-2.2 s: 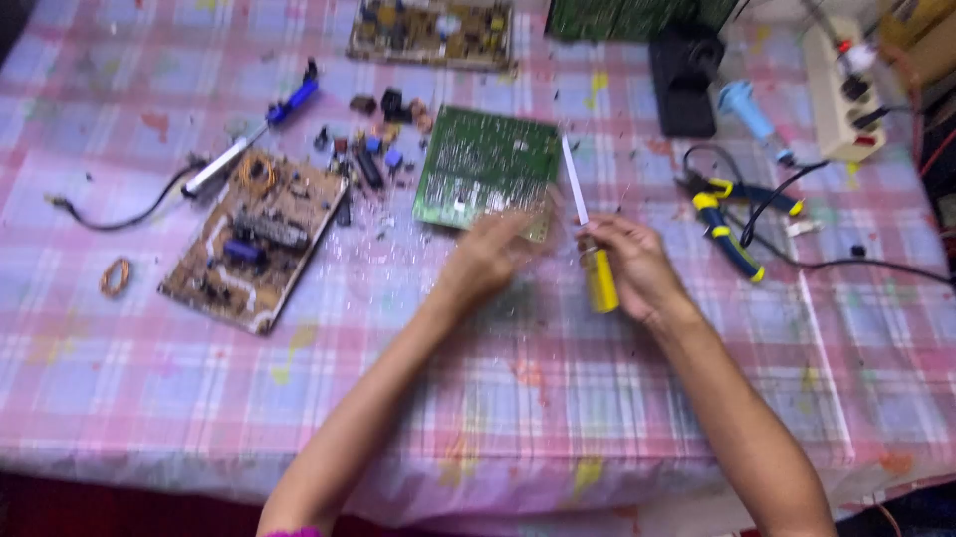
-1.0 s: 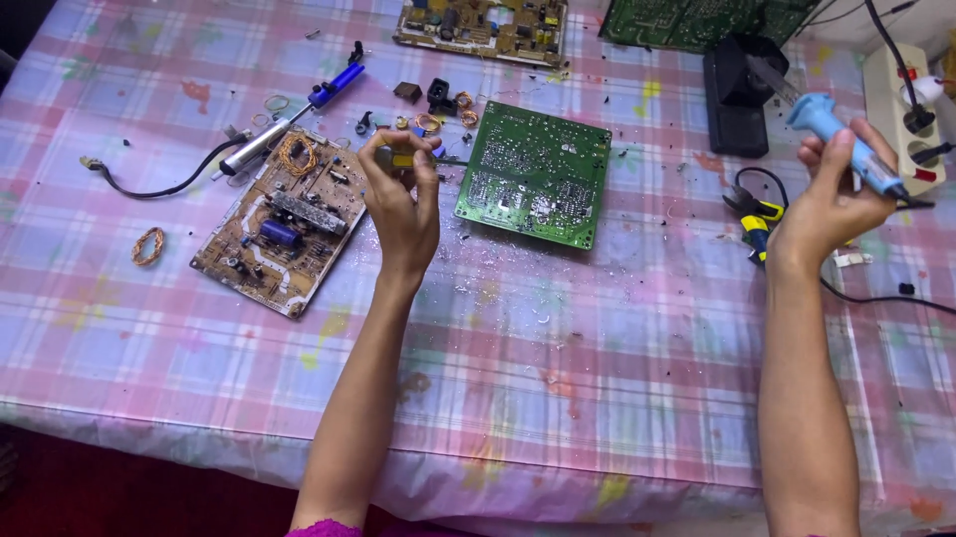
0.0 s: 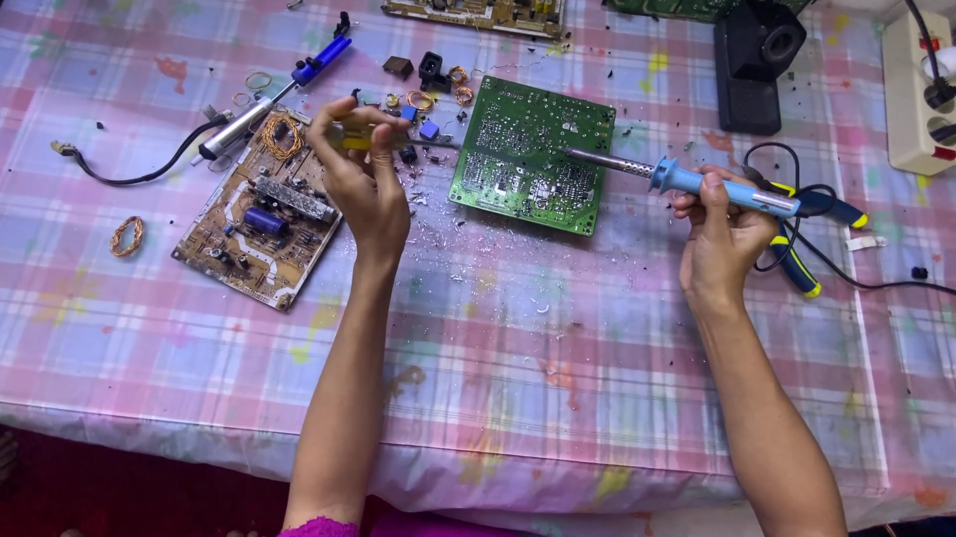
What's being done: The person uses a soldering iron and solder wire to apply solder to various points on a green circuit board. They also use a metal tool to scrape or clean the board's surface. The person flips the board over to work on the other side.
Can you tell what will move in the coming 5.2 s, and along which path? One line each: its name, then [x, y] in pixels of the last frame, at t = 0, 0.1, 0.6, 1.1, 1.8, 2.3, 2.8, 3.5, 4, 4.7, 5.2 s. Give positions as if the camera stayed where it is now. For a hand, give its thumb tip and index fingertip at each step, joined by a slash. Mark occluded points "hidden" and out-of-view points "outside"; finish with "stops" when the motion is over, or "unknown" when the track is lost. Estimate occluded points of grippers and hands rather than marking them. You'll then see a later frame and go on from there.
yellow-handled screwdriver: [411, 140] [417, 145] [413, 139] [420, 143] [435, 143] [444, 149] stops
light blue soldering iron: [680, 178] [671, 179] [646, 180] [651, 155] [650, 158] [652, 161] [651, 160] [648, 160] [647, 157] [645, 134] [648, 152]
left hand: [381, 123]/[356, 103] [393, 125]/[373, 106] [377, 127]/[345, 107] [384, 126]/[368, 107] [409, 132]/[387, 116] [431, 138]/[402, 126] stops
right hand: [709, 174]/[707, 174] [700, 176]/[699, 174] [680, 172]/[674, 173] [682, 133]/[677, 153] [681, 138]/[671, 161] [682, 140]/[672, 157] [681, 143]/[674, 151] [680, 143]/[674, 150] [680, 140]/[676, 145] [664, 111]/[669, 116] [680, 132]/[669, 147]

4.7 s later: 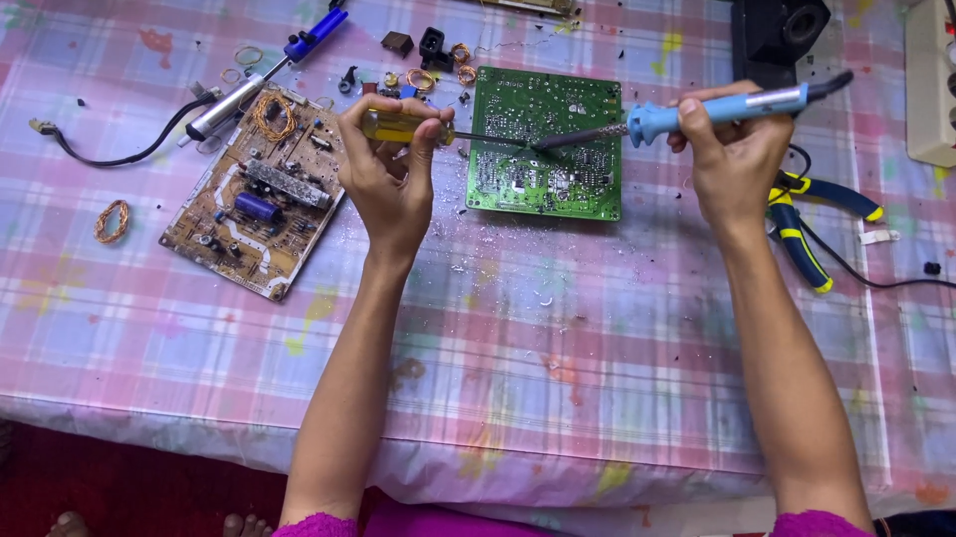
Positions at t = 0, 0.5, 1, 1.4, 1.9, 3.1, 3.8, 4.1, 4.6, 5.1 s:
light blue soldering iron: [663, 121] [662, 140] [672, 142] [667, 143] [664, 148] [644, 192] [638, 192] [628, 199] [651, 177] [663, 149]
left hand: [431, 120]/[403, 107] [431, 120]/[403, 107] [443, 126]/[415, 113] [446, 129]/[418, 116] [448, 131]/[420, 118] [435, 128]/[403, 116] [421, 120]/[390, 109] [431, 125]/[398, 109] [442, 128]/[411, 116] [441, 134]/[410, 119]
right hand: [683, 96]/[687, 101] [696, 119]/[683, 134] [708, 121]/[696, 136] [700, 123]/[688, 136] [692, 132]/[695, 138] [654, 192]/[656, 198] [648, 197]/[648, 199] [632, 218]/[633, 212] [653, 176]/[664, 174] [682, 131]/[685, 138]

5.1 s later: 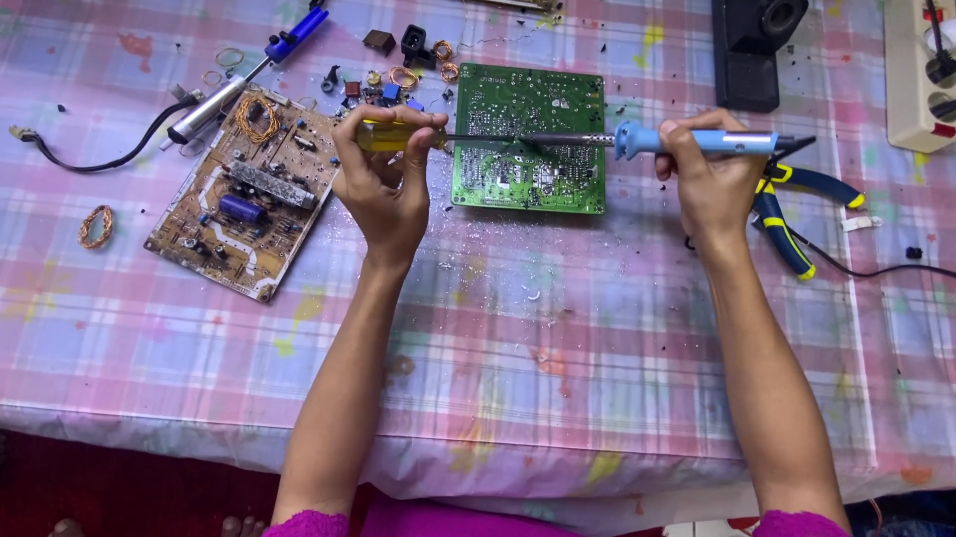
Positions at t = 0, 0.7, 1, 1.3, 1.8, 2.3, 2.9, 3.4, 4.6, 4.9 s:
light blue soldering iron: [645, 140] [648, 155] [647, 155] [646, 133] [646, 48] [651, 86] [658, 95] [654, 116] [650, 147] [650, 146]
left hand: [421, 130]/[389, 116] [438, 134]/[403, 120] [443, 138]/[412, 123] [443, 135]/[412, 123] [444, 141]/[412, 122] [437, 126]/[406, 118] [439, 137]/[409, 127] [450, 140]/[422, 134] [444, 146]/[413, 139] [453, 146]/[423, 137]
right hand: [663, 122]/[666, 128] [675, 142]/[675, 148] [671, 141]/[674, 148] [664, 108]/[664, 122] [657, 15]/[658, 35] [672, 60]/[668, 79] [678, 70]/[673, 100] [679, 100]/[670, 125] [674, 124]/[666, 142] [679, 125]/[669, 141]

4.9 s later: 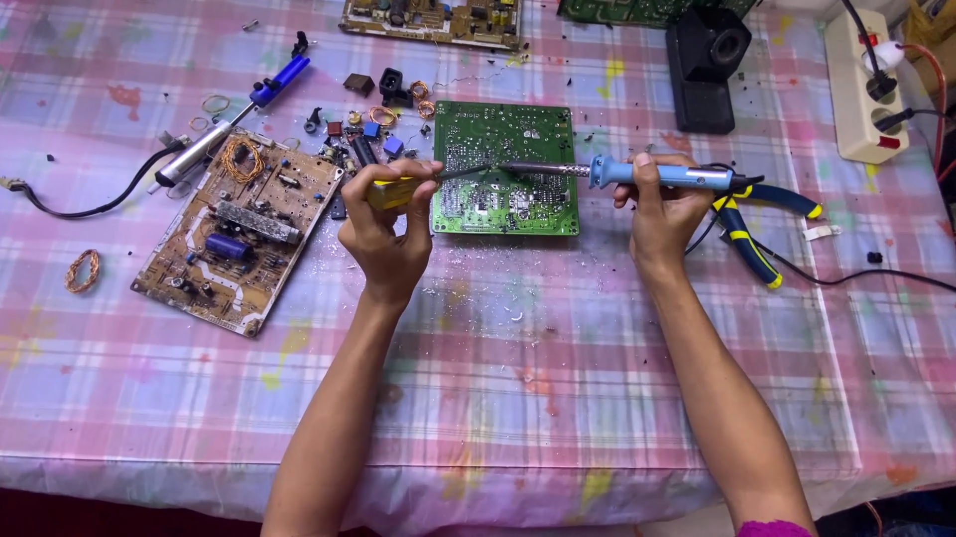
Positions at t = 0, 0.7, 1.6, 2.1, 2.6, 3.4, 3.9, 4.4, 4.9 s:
yellow-handled screwdriver: [430, 179] [426, 179] [425, 175] [400, 165] [390, 161] [517, 264] [550, 284] [635, 195] [621, 162]
light blue soldering iron: [615, 172] [604, 161] [616, 154] [826, 97] [773, 92] [749, 101] stops
square green circuit board: [505, 167] [505, 167] [505, 167] [505, 167] [505, 167] [505, 167] [503, 167] [542, 181] [521, 185]
left hand: [430, 180]/[401, 173] [423, 179]/[393, 174] [413, 172]/[384, 165] [378, 160]/[350, 155] [365, 159]/[342, 150] [565, 285]/[572, 285] [440, 166]/[424, 150] [455, 186]/[441, 173] [509, 226]/[488, 213]
right hand: [642, 151]/[635, 166] [619, 134]/[617, 153] [635, 131]/[633, 143] [860, 90]/[852, 94] [772, 91]/[794, 91] [543, 240]/[520, 232] [569, 294]/[552, 295] [617, 230]/[628, 216] [620, 196]/[625, 175]

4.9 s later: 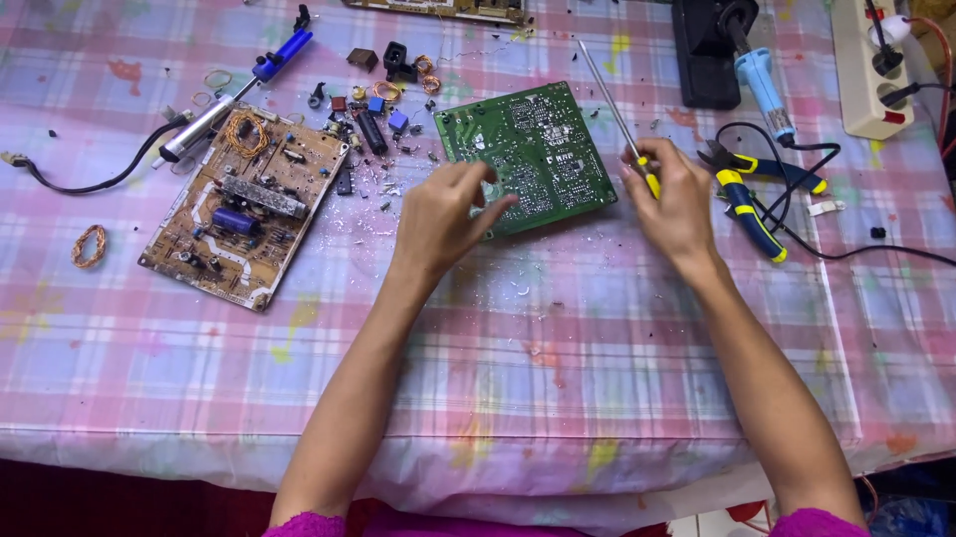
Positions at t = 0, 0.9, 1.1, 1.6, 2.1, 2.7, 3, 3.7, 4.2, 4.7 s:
yellow-handled screwdriver: [626, 134] [605, 178] [600, 171] [602, 169] [589, 170] [609, 178] [603, 179] [571, 152] [583, 158] [560, 141]
square green circuit board: [526, 158] [515, 144] [509, 147] [516, 154] [515, 156] [515, 151] [515, 152] [507, 146] stops
left hand: [513, 199]/[492, 187] [492, 228]/[505, 225] [500, 246]/[508, 250] [443, 160]/[438, 138] [454, 171]/[435, 138] [456, 174]/[435, 142] [457, 179]/[437, 144] [460, 198]/[434, 165] [473, 203]/[434, 174] [479, 206]/[438, 177]
right hand: [624, 169]/[629, 148] [653, 192]/[610, 165] [656, 175]/[599, 153] [661, 174]/[605, 158] [629, 171]/[589, 166] [634, 194]/[606, 169] [632, 198]/[602, 172] [614, 147]/[584, 159] [633, 168]/[582, 143] [606, 137]/[610, 167]

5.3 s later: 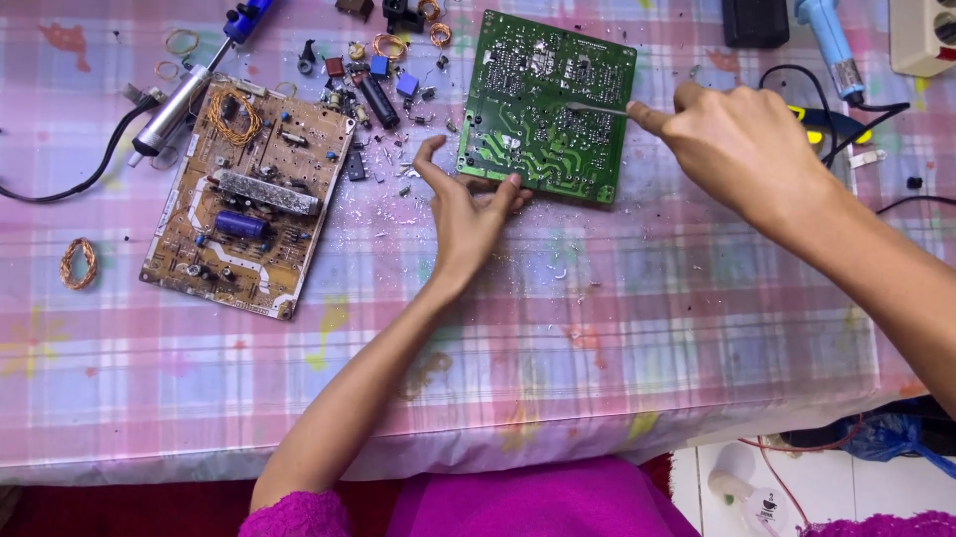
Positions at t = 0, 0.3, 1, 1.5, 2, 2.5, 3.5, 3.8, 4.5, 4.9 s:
yellow-handled screwdriver: [642, 116] [637, 109] [637, 127] [635, 103] [631, 104] [629, 102] [632, 104] [636, 116] [622, 97] [617, 103]
left hand: [519, 183]/[452, 140] [507, 181]/[461, 133] [498, 159]/[480, 195] [475, 150]/[451, 111] [474, 153]/[451, 113] [472, 154]/[456, 119] [477, 149]/[455, 111] [489, 154]/[443, 110] [493, 167]/[448, 108] [493, 169]/[449, 108]
right hand: [696, 118]/[631, 93] [690, 107]/[627, 96] [658, 141]/[626, 116] [664, 108]/[629, 96] [663, 104]/[613, 90] [658, 100]/[607, 99] [667, 102]/[650, 130] [650, 129]/[628, 113] [659, 98]/[601, 80] [681, 114]/[596, 94]

